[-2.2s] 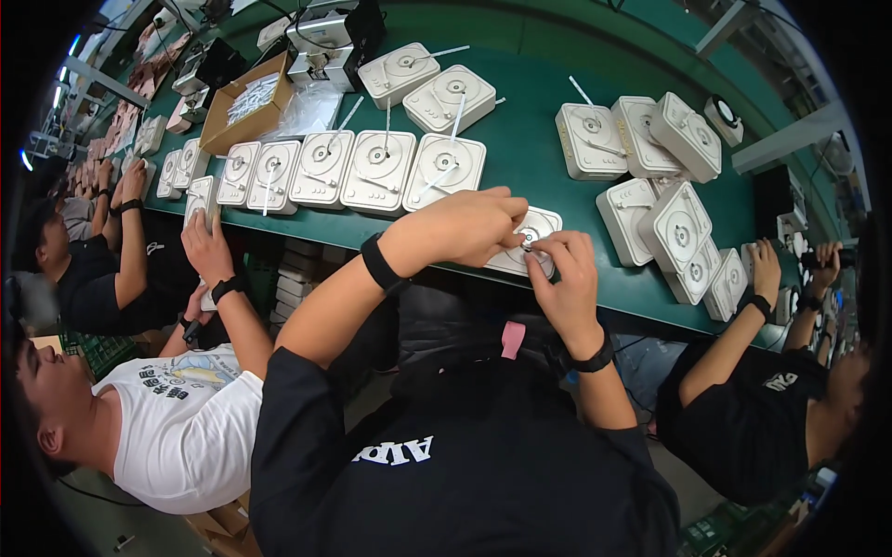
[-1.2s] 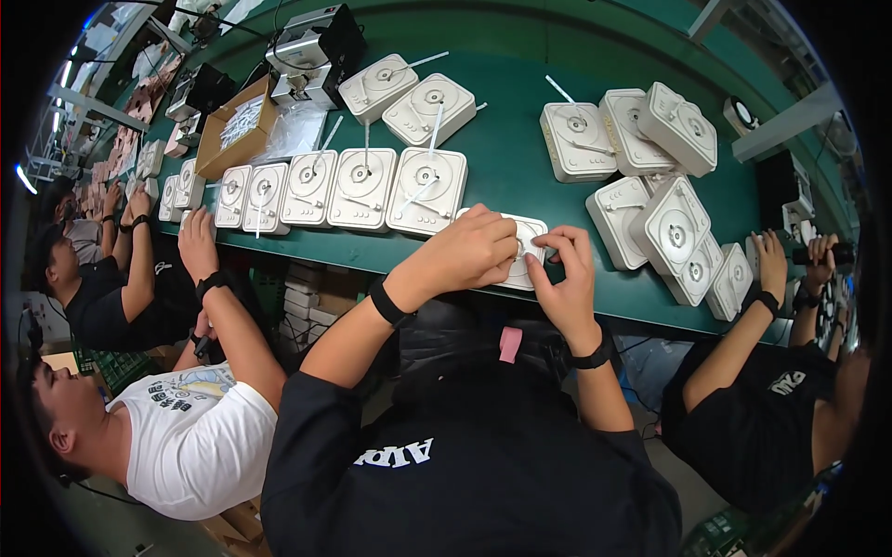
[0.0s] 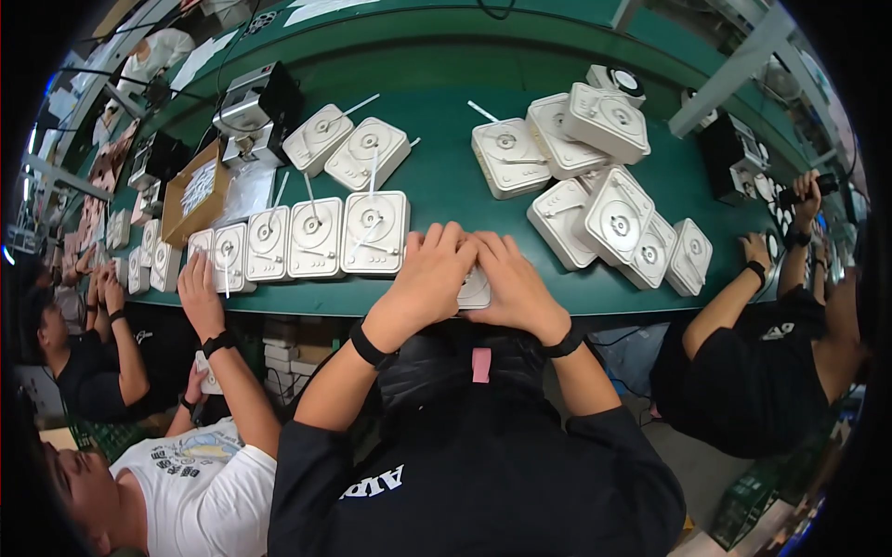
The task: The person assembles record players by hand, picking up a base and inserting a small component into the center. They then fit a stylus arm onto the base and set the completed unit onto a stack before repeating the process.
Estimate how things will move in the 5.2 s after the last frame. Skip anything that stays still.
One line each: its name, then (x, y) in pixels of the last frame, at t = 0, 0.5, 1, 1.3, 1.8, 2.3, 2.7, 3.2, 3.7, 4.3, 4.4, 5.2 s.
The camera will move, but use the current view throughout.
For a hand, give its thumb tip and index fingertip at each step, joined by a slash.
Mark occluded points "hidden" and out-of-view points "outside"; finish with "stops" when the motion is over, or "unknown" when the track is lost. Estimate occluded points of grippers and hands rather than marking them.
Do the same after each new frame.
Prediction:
white record player unit: (466, 274) (693, 240) (680, 227) (673, 224) (673, 224) (673, 224) (673, 224) (673, 224) hidden hidden hidden hidden
white record player unit: (375, 231) (375, 231) (375, 231) (508, 242) (496, 285) (508, 295) (493, 299) (493, 300) (493, 300) (500, 303) stops
left hand: (461, 282)/(466, 266) (408, 288)/(394, 255) (495, 289)/(488, 248) (503, 300)/(502, 275) (485, 338)/(484, 301) (499, 340)/(517, 313) (470, 336)/(486, 321) (502, 319)/(500, 312) (500, 318)/(500, 312) (501, 312)/(500, 307) stops
right hand: (471, 310)/(466, 237) (656, 266)/(713, 249) (670, 245)/(707, 245) (568, 280)/(575, 239) (524, 289)/(524, 280) (540, 299)/(540, 289) (527, 322)/(524, 309) (520, 316)/(522, 307) (519, 311)/(517, 303) (544, 287)/(552, 277) (536, 308)/(545, 299) (517, 308)/(519, 295)

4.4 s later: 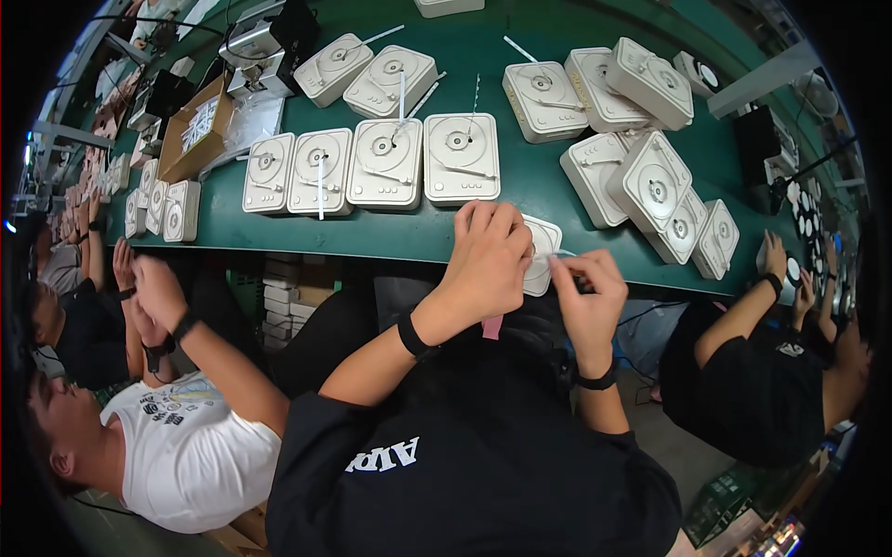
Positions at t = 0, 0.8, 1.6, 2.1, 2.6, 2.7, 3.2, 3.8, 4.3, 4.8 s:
white record player unit: (527, 252) (529, 252) (524, 255) (524, 254) (521, 251) (522, 252) (522, 249) (514, 244) stops
left hand: (522, 262)/(523, 254) (523, 261)/(523, 254) (518, 238)/(524, 233) (512, 238)/(515, 234) (508, 241)/(510, 235) (509, 244)/(509, 237) (508, 250)/(509, 238) (511, 271)/(510, 251) (505, 267)/(505, 250) (519, 260)/(515, 252)
right hand: (558, 261)/(568, 253) (537, 259)/(541, 246) (533, 255)/(535, 241) (536, 254)/(535, 243) (537, 250)/(538, 246) (538, 250)/(539, 244) (538, 251)/(531, 242) (533, 261)/(531, 244) (525, 261)/(525, 241) (535, 263)/(526, 244)

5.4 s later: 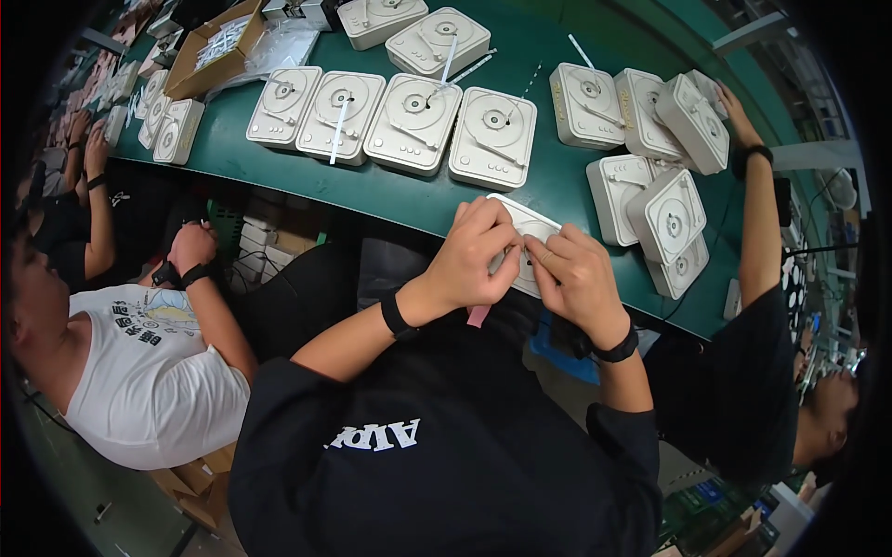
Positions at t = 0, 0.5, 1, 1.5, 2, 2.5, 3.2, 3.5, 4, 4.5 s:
white record player unit: (521, 245) (523, 255) (516, 251) (517, 253) (524, 256) (527, 255) (525, 252) (524, 247) (527, 247) (555, 240)
left hand: (511, 253)/(515, 246) (518, 245)/(527, 240) (513, 249)/(516, 246) (517, 252)/(525, 246) (514, 249)/(525, 248) (510, 262)/(511, 254) (507, 259)/(510, 253) (508, 254)/(516, 248) (505, 245)/(526, 219) (507, 212)/(502, 182)
right hand: (537, 262)/(525, 239) (507, 267)/(522, 269) (519, 263)/(527, 272) (523, 266)/(534, 269) (546, 278)/(559, 268) (545, 253)/(562, 232) (532, 254)/(551, 218) (534, 255)/(550, 213) (501, 284)/(542, 212) (547, 279)/(572, 198)

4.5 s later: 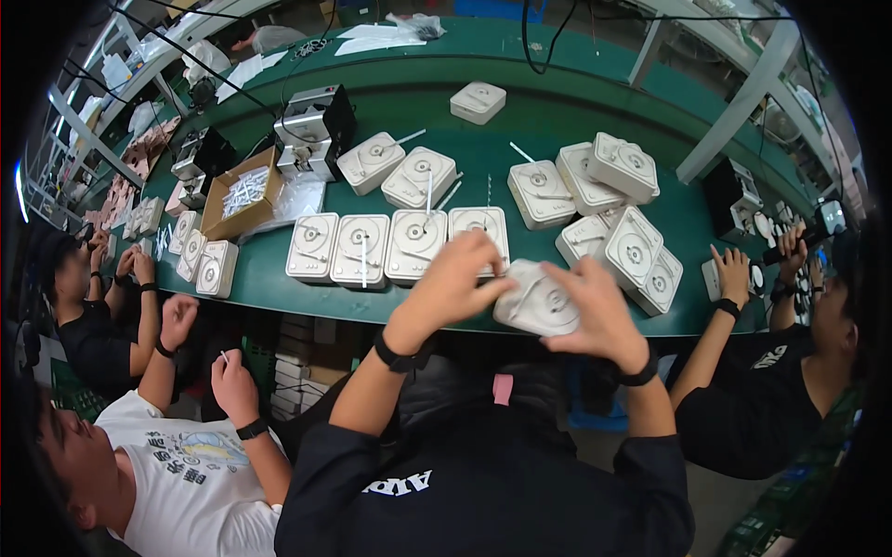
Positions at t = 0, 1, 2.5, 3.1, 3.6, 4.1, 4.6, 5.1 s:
white record player unit: (541, 298) (676, 220) (668, 214) stops
white record player unit: (478, 233) (487, 255) (514, 288) (517, 287) (523, 287) (522, 287) (519, 294) (517, 295)
left hand: (505, 295)/(495, 273) (490, 303)/(493, 262) (493, 332)/(509, 280) (534, 301)/(534, 272) (529, 292)/(532, 277) (522, 292)/(525, 273) (524, 283)/(527, 273) (529, 278)/(534, 271)
right hand: (552, 337)/(551, 267) (673, 221)/(702, 223) (546, 297)/(536, 286) (543, 294)/(542, 284) (537, 290)/(539, 280) (532, 302)/(539, 289) stops

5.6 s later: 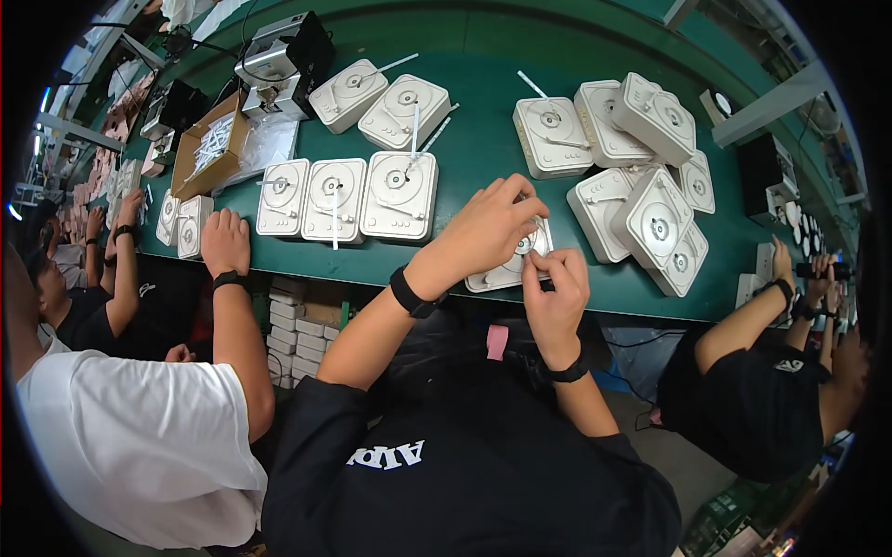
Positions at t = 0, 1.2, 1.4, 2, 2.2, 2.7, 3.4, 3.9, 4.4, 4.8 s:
left hand: (534, 230)/(538, 224) (507, 225)/(515, 223) (506, 228)/(519, 223) (496, 234)/(508, 227) (498, 238)/(507, 229) (499, 246)/(504, 238) (490, 267)/(500, 251) (496, 245)/(505, 240) (498, 258)/(500, 252) (491, 248)/(498, 240)
right hand: (529, 258)/(536, 259) (533, 251)/(539, 243) (531, 258)/(537, 249) (532, 255)/(527, 233) (531, 259)/(525, 232) stops

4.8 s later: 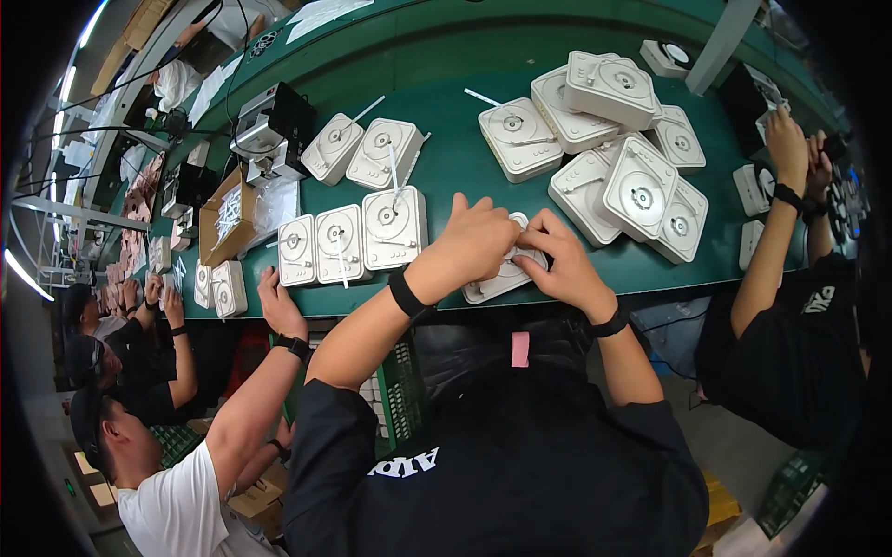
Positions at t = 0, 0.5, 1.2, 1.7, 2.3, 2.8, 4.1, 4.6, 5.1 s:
white record player unit: (502, 262) (506, 260) (507, 254) (509, 262) (534, 263) (536, 243) (505, 254) (506, 242) (502, 246)
thin white strip: (481, 96) (481, 96) (481, 96) (481, 96) (481, 96) (479, 99) (486, 213) (498, 202) (531, 246)
left hand: (492, 258)/(496, 250) (508, 262)/(502, 256) (507, 259)/(502, 257) (502, 260)/(503, 251) (491, 261)/(481, 232) (525, 172)/(518, 134) (486, 298)/(497, 263) (516, 284)/(506, 228) (516, 278)/(512, 227)
right hand: (521, 262)/(511, 239) (536, 254)/(528, 239) (532, 253)/(526, 241) (516, 285)/(518, 210) (545, 306)/(563, 231) (546, 289)/(563, 218) (514, 215)/(507, 194) (522, 247)/(521, 228) (525, 252)/(524, 243)

